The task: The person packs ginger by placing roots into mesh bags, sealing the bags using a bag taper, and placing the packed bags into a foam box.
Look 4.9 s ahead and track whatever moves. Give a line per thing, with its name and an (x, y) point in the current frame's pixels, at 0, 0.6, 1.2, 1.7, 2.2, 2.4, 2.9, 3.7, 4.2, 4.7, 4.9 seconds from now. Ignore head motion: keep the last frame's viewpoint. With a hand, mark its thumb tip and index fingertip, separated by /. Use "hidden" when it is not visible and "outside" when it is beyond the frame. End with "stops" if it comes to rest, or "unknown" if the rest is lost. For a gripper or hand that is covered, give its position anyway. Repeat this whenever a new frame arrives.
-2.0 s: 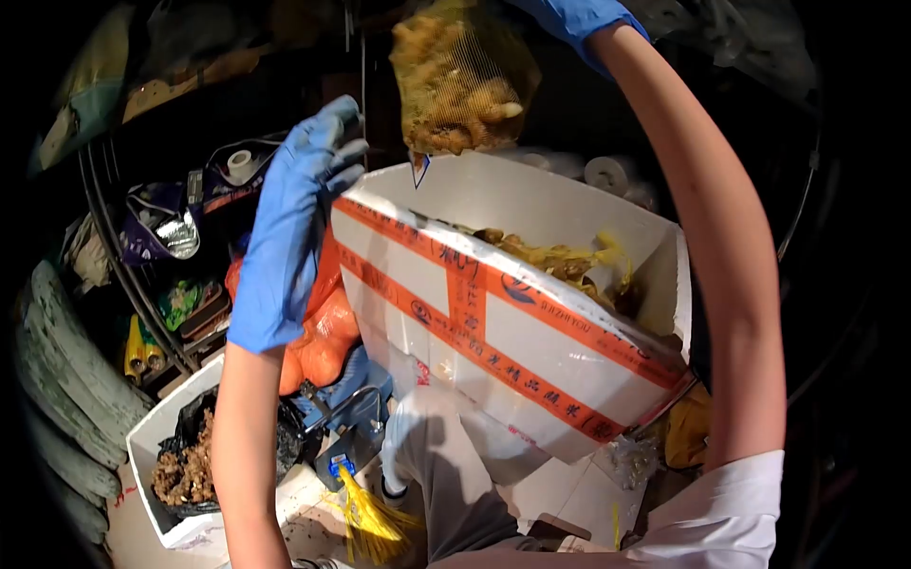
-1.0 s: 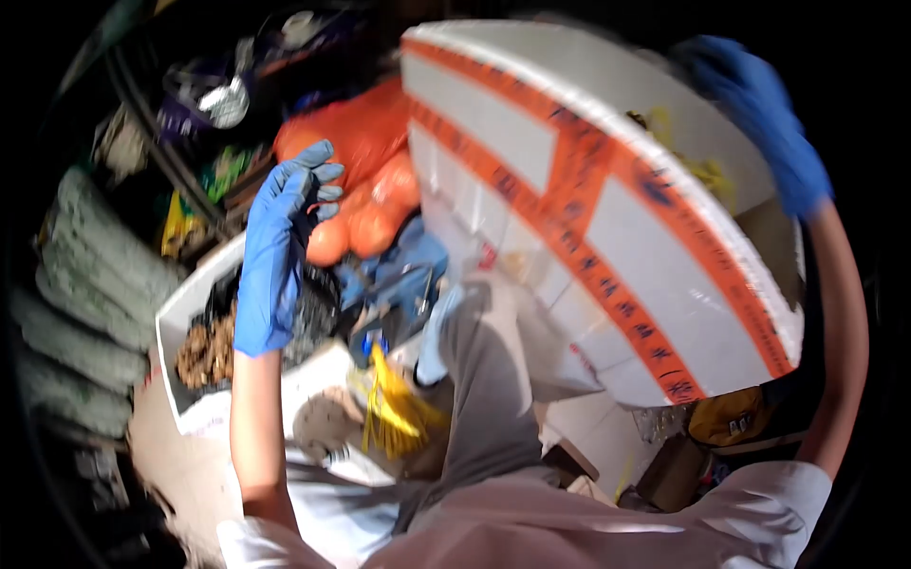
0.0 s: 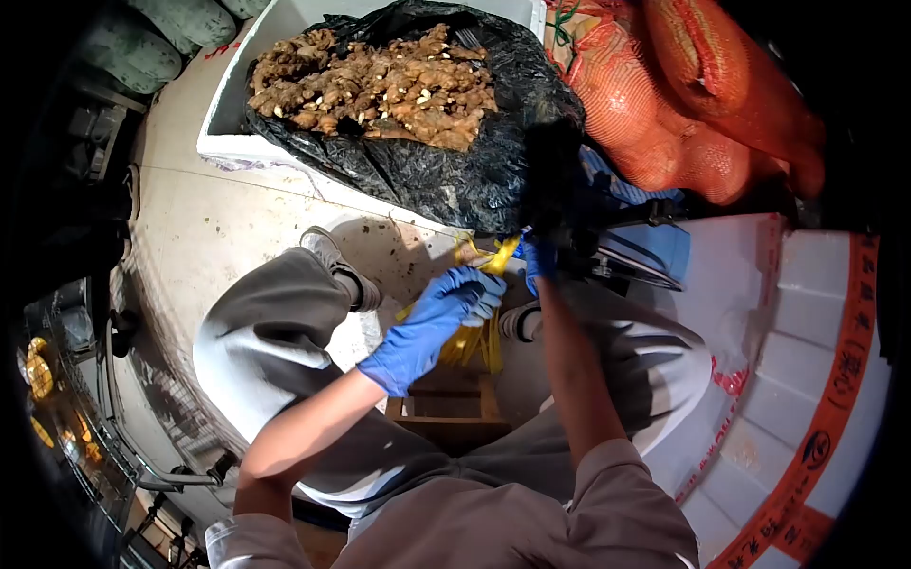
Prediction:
yellow mesh bag with label: hidden hidden hidden hidden hidden hidden (484, 294) (451, 285) (502, 279) (489, 274) (512, 265)
left hand: (482, 291)/(499, 289) (501, 289)/(513, 287) (492, 288)/(504, 285) (496, 288)/(508, 286) (490, 285)/(501, 284) (491, 288)/(500, 287) (481, 294)/(498, 304) (448, 296)/(464, 280) (476, 305)/(483, 290) (472, 281)/(476, 271) (482, 287)/(486, 279)
right hand: (522, 238)/(524, 241) (520, 223)/(524, 217) (523, 225)/(535, 217) (525, 233)/(534, 226) (523, 221)/(532, 208) (527, 220)/(535, 208) (534, 283)/(540, 280) (512, 385)/(534, 352) (519, 260)/(516, 252) (499, 275)/(497, 263) (540, 241)/(528, 237)

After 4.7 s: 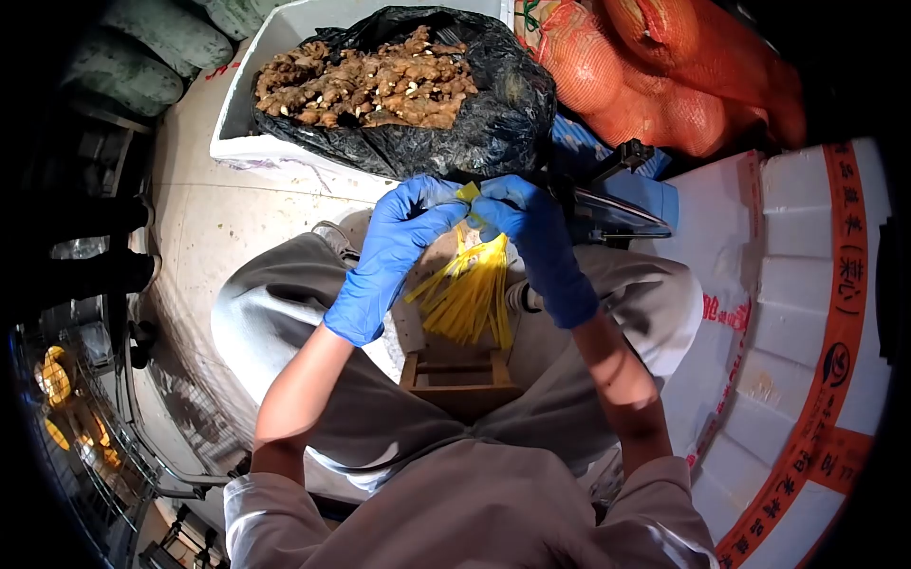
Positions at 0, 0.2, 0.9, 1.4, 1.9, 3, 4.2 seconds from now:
yellow mesh bag with label: (468, 203) (489, 196) (477, 220) (465, 224) (447, 224) (452, 226) (457, 246)
left hand: (454, 211)/(457, 202) (464, 215)/(466, 207) (467, 233)/(480, 210) (460, 229)/(460, 219) (387, 200)/(399, 197) (426, 220)/(432, 200) (437, 240)/(435, 229)
right hand: (476, 203)/(476, 196) (512, 175)/(502, 175) (484, 199)/(483, 182) (460, 231)/(478, 214) (516, 210)/(508, 208) (476, 242)/(470, 223) (467, 257)/(452, 237)

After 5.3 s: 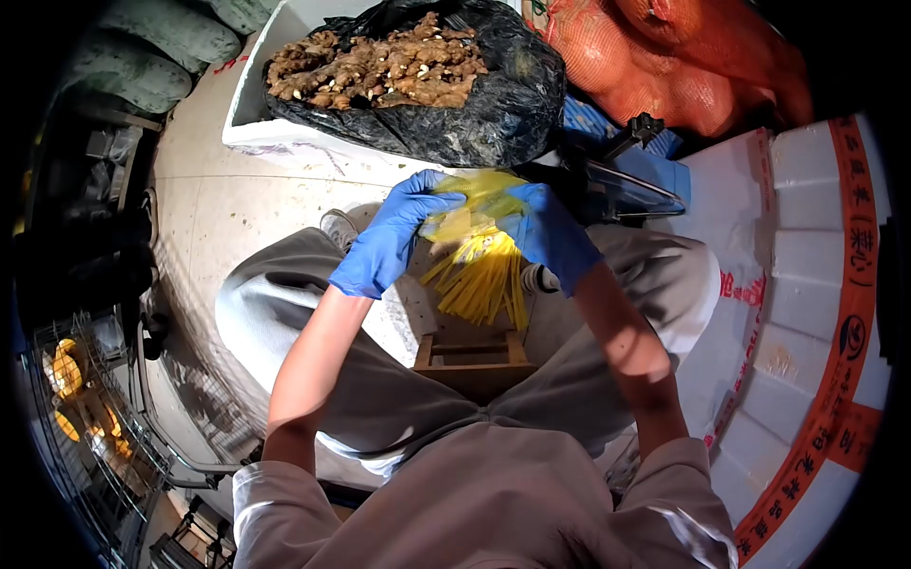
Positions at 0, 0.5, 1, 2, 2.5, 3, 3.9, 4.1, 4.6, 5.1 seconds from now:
yellow mesh bag with label: (471, 203) (466, 205) (478, 208) (475, 271) (403, 159) (350, 170) (335, 205) (306, 205) (282, 138) (231, 131)
left hand: (452, 194)/(456, 185) (447, 198)/(455, 183) (447, 186)/(472, 181) (474, 280)/(502, 254) (424, 92)/(425, 69) (357, 114)/(346, 100) (351, 135)/(374, 146) (320, 103)/(338, 97) (301, 43)/(333, 54) (239, 94)/(247, 83)
right hand: (499, 216)/(488, 206) (486, 214)/(476, 198) (494, 217)/(485, 202) (486, 215)/(466, 220) (410, 277)/(405, 299) (385, 257)/(393, 227) (360, 312)/(330, 295) (382, 340)/(352, 327) outside (317, 26)/(329, 21)

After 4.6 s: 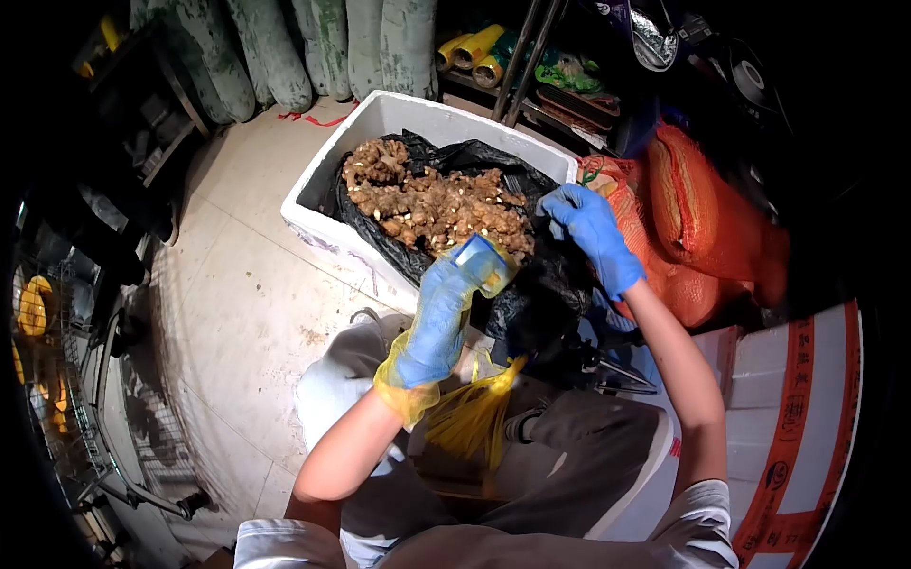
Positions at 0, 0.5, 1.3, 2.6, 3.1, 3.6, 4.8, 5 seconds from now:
yellow mesh bag with label: (441, 321) (363, 263) (358, 273) (383, 257) (369, 267) (420, 288) (492, 341) (484, 328)
large branched ginger root: hidden (463, 181) (463, 181) (462, 180) (499, 125) (576, 199) (574, 333) (578, 315)
left hand: (488, 255)/(499, 270) (377, 227)/(380, 214) (380, 251)/(380, 240) (403, 219)/(415, 213) (383, 211)/(395, 203) (467, 269)/(459, 215) (552, 362)/(538, 297) (549, 343)/(533, 260)
right hand: (548, 202)/(548, 210) (417, 155)/(425, 152) (493, 166)/(497, 170) (488, 171)/(493, 161) (527, 110)/(553, 99) (632, 211)/(634, 193) (641, 352)/(635, 313) (634, 330)/(623, 296)

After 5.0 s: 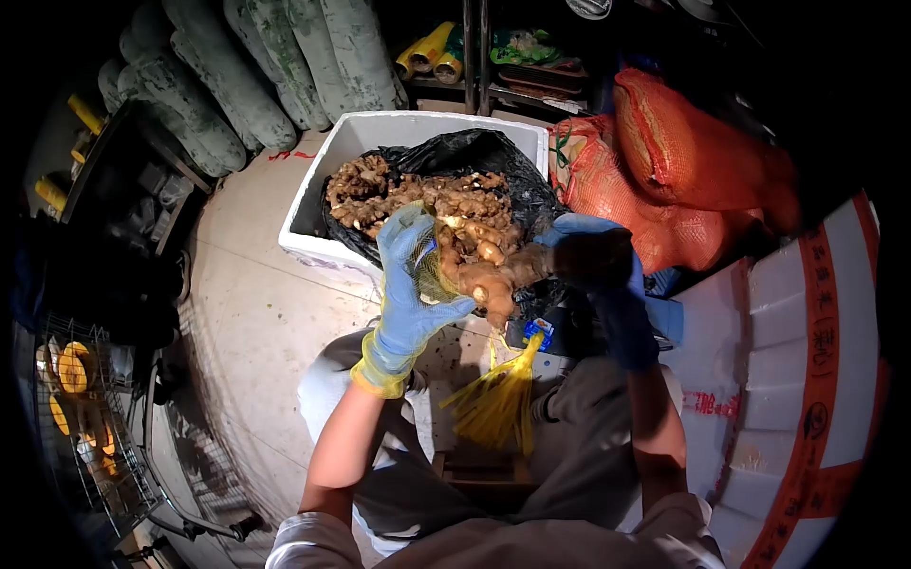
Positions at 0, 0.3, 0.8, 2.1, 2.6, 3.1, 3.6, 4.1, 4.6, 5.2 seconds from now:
yellow mesh bag with label: (406, 296) (415, 301) (444, 340) (419, 381) (425, 392) (434, 424) (424, 456) (454, 457) (451, 427) (489, 414)
large branched ginger root: (501, 266) (508, 244) (534, 270) (478, 326) (455, 299) (478, 367) (497, 466) (524, 500) (506, 478) (498, 408)
left hand: (483, 301)/(435, 223) (468, 276)/(452, 228) (487, 283)/(512, 271) (412, 346)/(451, 320) (404, 345)/(422, 306) (428, 399)/(428, 348) (461, 480)/(465, 436) (500, 500)/(532, 454) (472, 479)/(504, 429) (458, 419)/(468, 390)
right hand: (588, 273)/(571, 241) (563, 250)/(556, 212) (591, 252)/(585, 238) (517, 313)/(487, 316) (484, 368)/(464, 364) (522, 404)/(498, 397) (535, 427)/(516, 414) (444, 422)/(435, 418) (501, 395)/(494, 386) (540, 426)/(549, 409)

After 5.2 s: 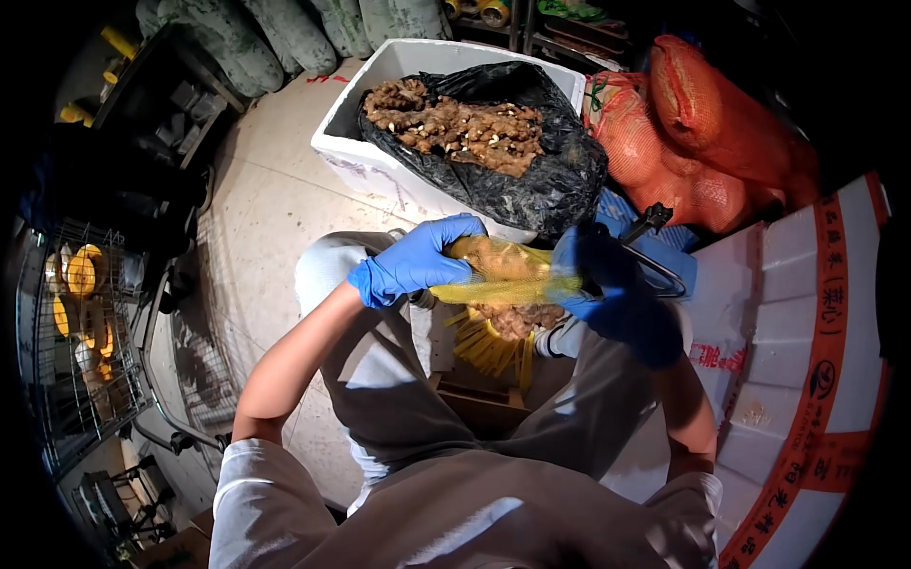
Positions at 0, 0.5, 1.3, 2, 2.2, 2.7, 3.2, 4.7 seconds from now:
yellow mesh bag with label: (501, 273) (449, 180) (474, 243) (465, 334) (468, 359) (476, 347) (478, 339) (465, 249)
large branched ginger root: (508, 287) (468, 173) (477, 229) (472, 333) (475, 355) (474, 356) (472, 352) (445, 256)
left hand: (469, 278)/(483, 253) (407, 188)/(421, 172) (422, 238)/(448, 231) (414, 279)/(424, 262) (404, 319)/(431, 267) (409, 276)/(427, 261) (420, 294)/(441, 272) (390, 264)/(420, 243)
right hand: (551, 291)/(563, 270) (627, 259)/(633, 258) (544, 277)/(543, 266) (587, 268)/(576, 248) (529, 309)/(513, 293) (514, 294)/(503, 291) (505, 275)/(517, 249) (603, 283)/(624, 211)

